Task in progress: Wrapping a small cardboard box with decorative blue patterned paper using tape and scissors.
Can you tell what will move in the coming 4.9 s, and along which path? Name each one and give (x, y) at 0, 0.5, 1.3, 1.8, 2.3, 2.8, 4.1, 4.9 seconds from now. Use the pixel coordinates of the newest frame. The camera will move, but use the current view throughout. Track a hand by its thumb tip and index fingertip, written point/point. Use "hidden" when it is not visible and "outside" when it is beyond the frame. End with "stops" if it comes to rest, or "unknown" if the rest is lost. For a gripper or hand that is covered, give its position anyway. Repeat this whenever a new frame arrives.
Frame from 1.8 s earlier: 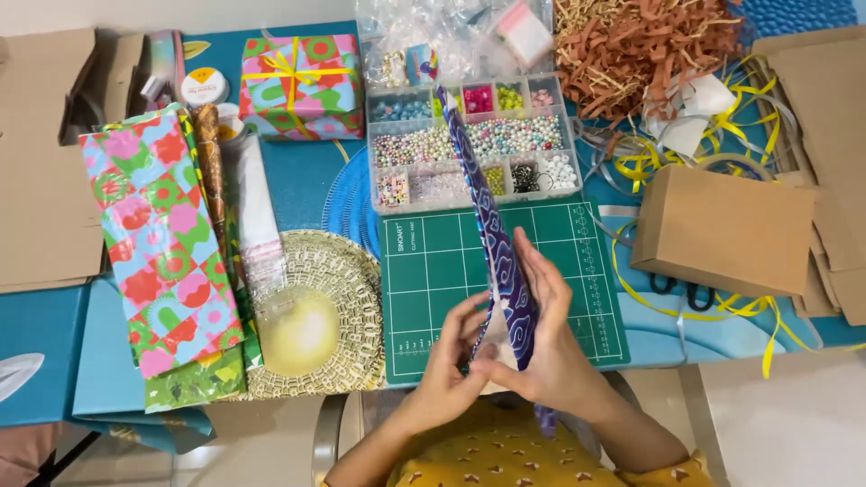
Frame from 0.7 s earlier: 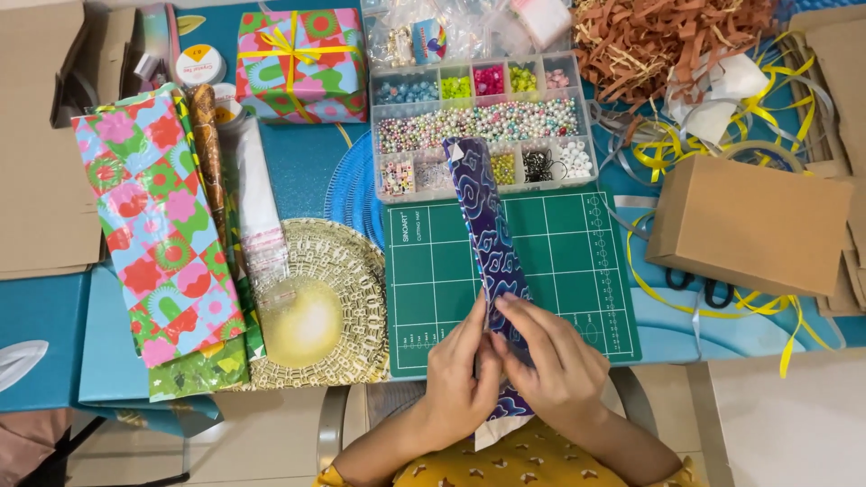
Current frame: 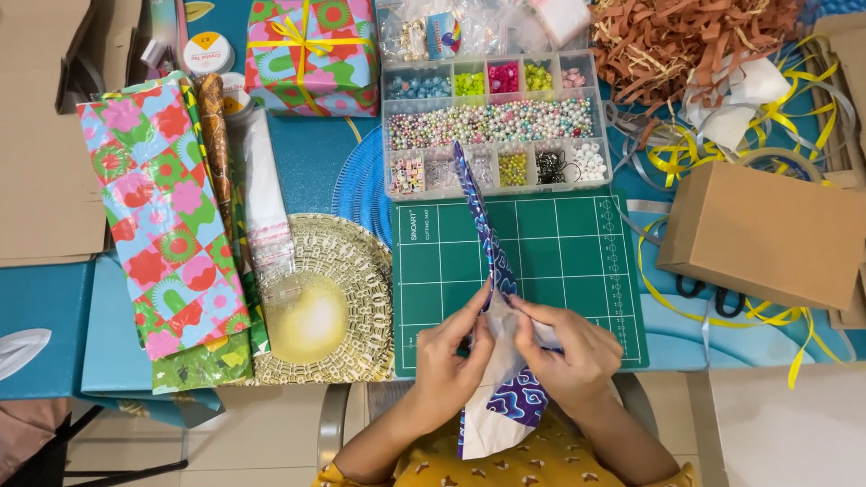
blue-purple patterned wrapping paper: (501, 298) (486, 283) (491, 312) (492, 312) (491, 314) (496, 315) (500, 316) (504, 316)
left hand: (486, 324)/(486, 283) (438, 281)/(447, 251) (546, 258)/(539, 246) (542, 260)/(535, 251) (540, 257)/(536, 249) (542, 260)/(535, 254) (541, 257)/(540, 251) (540, 267)/(531, 260)
right hand: (521, 311)/(522, 304) (565, 271)/(567, 254) (574, 256)/(570, 254) (560, 259)/(567, 246) (567, 260)/(561, 259) (552, 268)/(559, 263) (556, 279)/(576, 252) (554, 273)/(579, 255)

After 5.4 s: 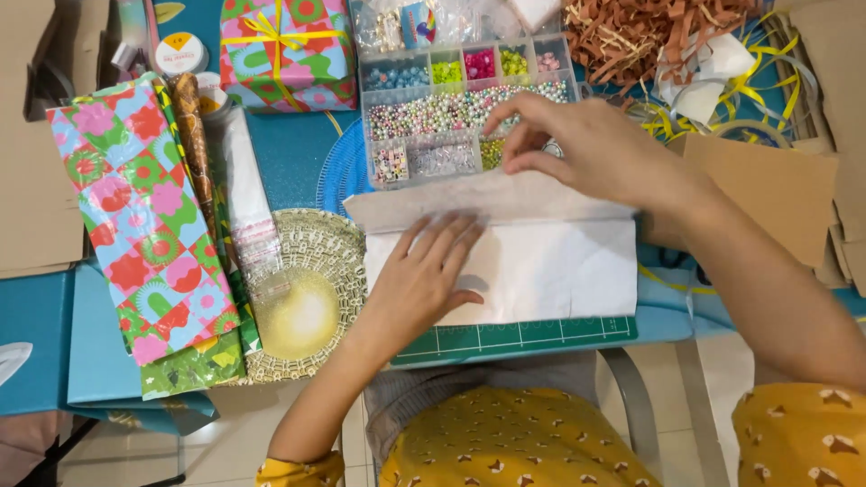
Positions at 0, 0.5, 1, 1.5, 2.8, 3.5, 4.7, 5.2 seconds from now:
blue-purple patterned wrapping paper: (498, 246) (499, 210) (494, 223) (498, 217) (477, 293) (416, 203) hidden hidden
small brown cardboard box: (760, 196) (760, 196) (760, 196) (760, 196) (654, 223) (570, 262) (505, 242) (504, 299)
left hand: (484, 303)/(483, 224) (483, 304)/(474, 246) (459, 163)/(449, 165) (451, 137)/(440, 133) (484, 336)/(480, 318) (472, 255)/(483, 237) unknown
right hand: (511, 167)/(492, 126) (486, 120)/(477, 111) (758, 110)/(771, 80) (862, 209)/(799, 201) (729, 208)/(667, 202) (648, 213)/(598, 214) (553, 208)/(540, 191) (556, 277)/(555, 238)

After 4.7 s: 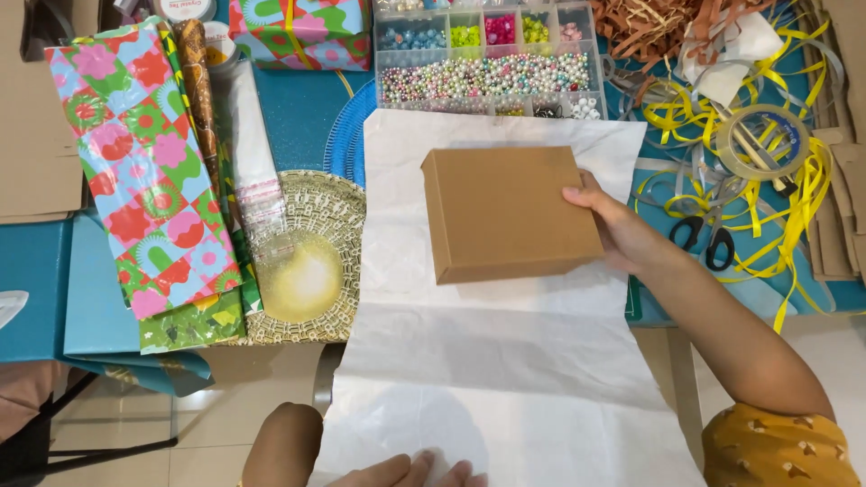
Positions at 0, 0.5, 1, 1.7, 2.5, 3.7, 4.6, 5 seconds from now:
blue-purple patterned wrapping paper: hidden hidden (508, 356) (504, 242) (504, 246) (501, 240) (499, 234) (516, 238)
small brown cardboard box: (511, 214) (508, 271) (507, 279) hidden hidden hidden hidden hidden
right hand: (561, 185)/(548, 169) (559, 256)/(560, 218) (625, 242)/(624, 193) (632, 275)/(641, 279) (583, 216)/(593, 173) (504, 350)/(492, 217) (512, 349)/(495, 215) (541, 352)/(535, 211)

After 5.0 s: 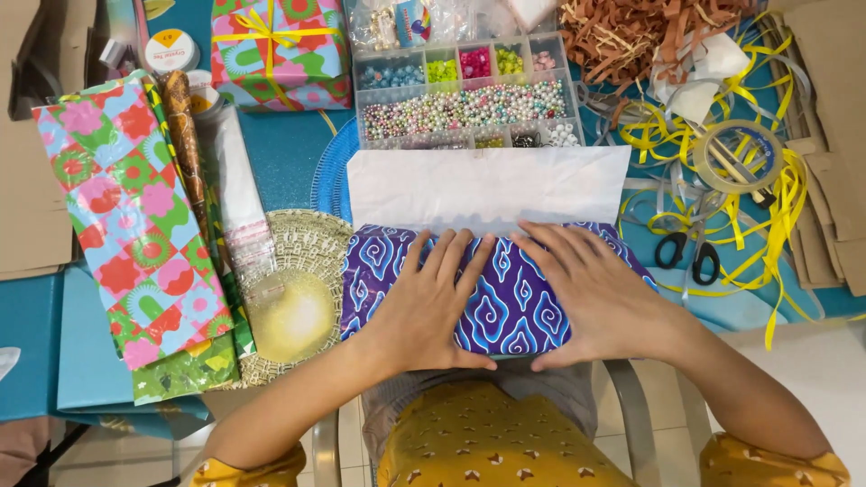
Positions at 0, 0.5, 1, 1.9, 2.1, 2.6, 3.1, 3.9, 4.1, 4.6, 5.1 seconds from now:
blue-purple patterned wrapping paper: (497, 264) (499, 264) (499, 265) (502, 264) (502, 266) (496, 293) (500, 300) stops
left hand: (501, 373)/(489, 238) (488, 363)/(489, 236) (481, 360)/(489, 237) (483, 366)/(493, 236) (478, 360)/(499, 236) (483, 362)/(485, 246) (501, 361)/(469, 297) (498, 353)/(491, 288) (521, 391)/(487, 293) (344, 266)/(359, 252) (355, 293)/(346, 270)
right hand: (530, 375)/(513, 237) (653, 292)/(624, 223) (532, 230)/(528, 202) (607, 196)/(600, 182) (505, 178)/(505, 134) (505, 249)/(500, 244) (526, 272)/(506, 270) (544, 299)/(508, 284) (502, 350)/(516, 287) (507, 333)/(510, 293) (515, 331)/(513, 293)

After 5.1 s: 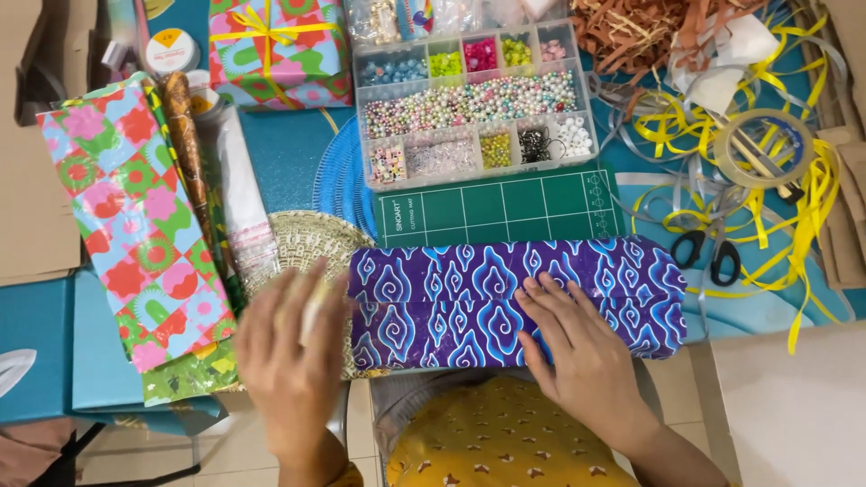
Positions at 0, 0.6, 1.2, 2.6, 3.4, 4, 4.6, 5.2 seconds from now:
blue-purple patterned wrapping paper: (511, 303) (513, 304) (517, 299) (509, 299) (539, 289) (529, 287) (508, 300) (508, 300)
roll of clear tape: (762, 147) (762, 147) (762, 147) (763, 236) (521, 313) (532, 312) (533, 320) (544, 371)
left hand: (353, 296)/(342, 274) (540, 371)/(523, 284) (540, 364)/(523, 281) (542, 352)/(504, 285) (561, 388)/(514, 260) (524, 339)/(492, 256) (500, 324)/(508, 288) (554, 393)/(524, 393)
right hand: (520, 334)/(517, 295) (678, 285)/(689, 242) (748, 243)/(732, 236) (761, 314)/(777, 292) (538, 356)/(533, 341) (563, 359)/(551, 326) (568, 358)/(544, 324) (594, 356)/(558, 364)

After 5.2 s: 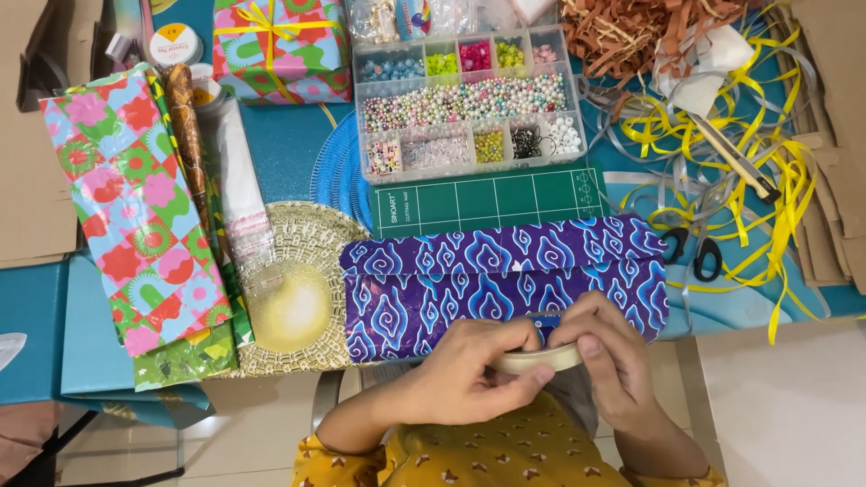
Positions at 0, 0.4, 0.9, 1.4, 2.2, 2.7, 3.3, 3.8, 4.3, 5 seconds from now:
roll of clear tape: (537, 352) (536, 359) (528, 364) (536, 356) (538, 365) (539, 373) (538, 377) (530, 348) (541, 367) (541, 375)
left hand: (547, 373)/(518, 374) (522, 377)/(526, 385) (517, 382)/(508, 383) (506, 384)/(526, 396) (506, 399)/(524, 401) (510, 399)/(524, 407) (516, 377)/(533, 332) (538, 392)/(519, 408) (521, 394)/(526, 413) (516, 398)/(531, 410)
right hand: (585, 338)/(551, 349) (591, 334)/(567, 344) (585, 349)/(562, 354) (596, 326)/(588, 340) (605, 333)/(589, 349) (609, 339)/(594, 355) (615, 385)/(613, 393) (592, 409)/(598, 368) (581, 370)/(555, 350) (576, 388)/(556, 362)

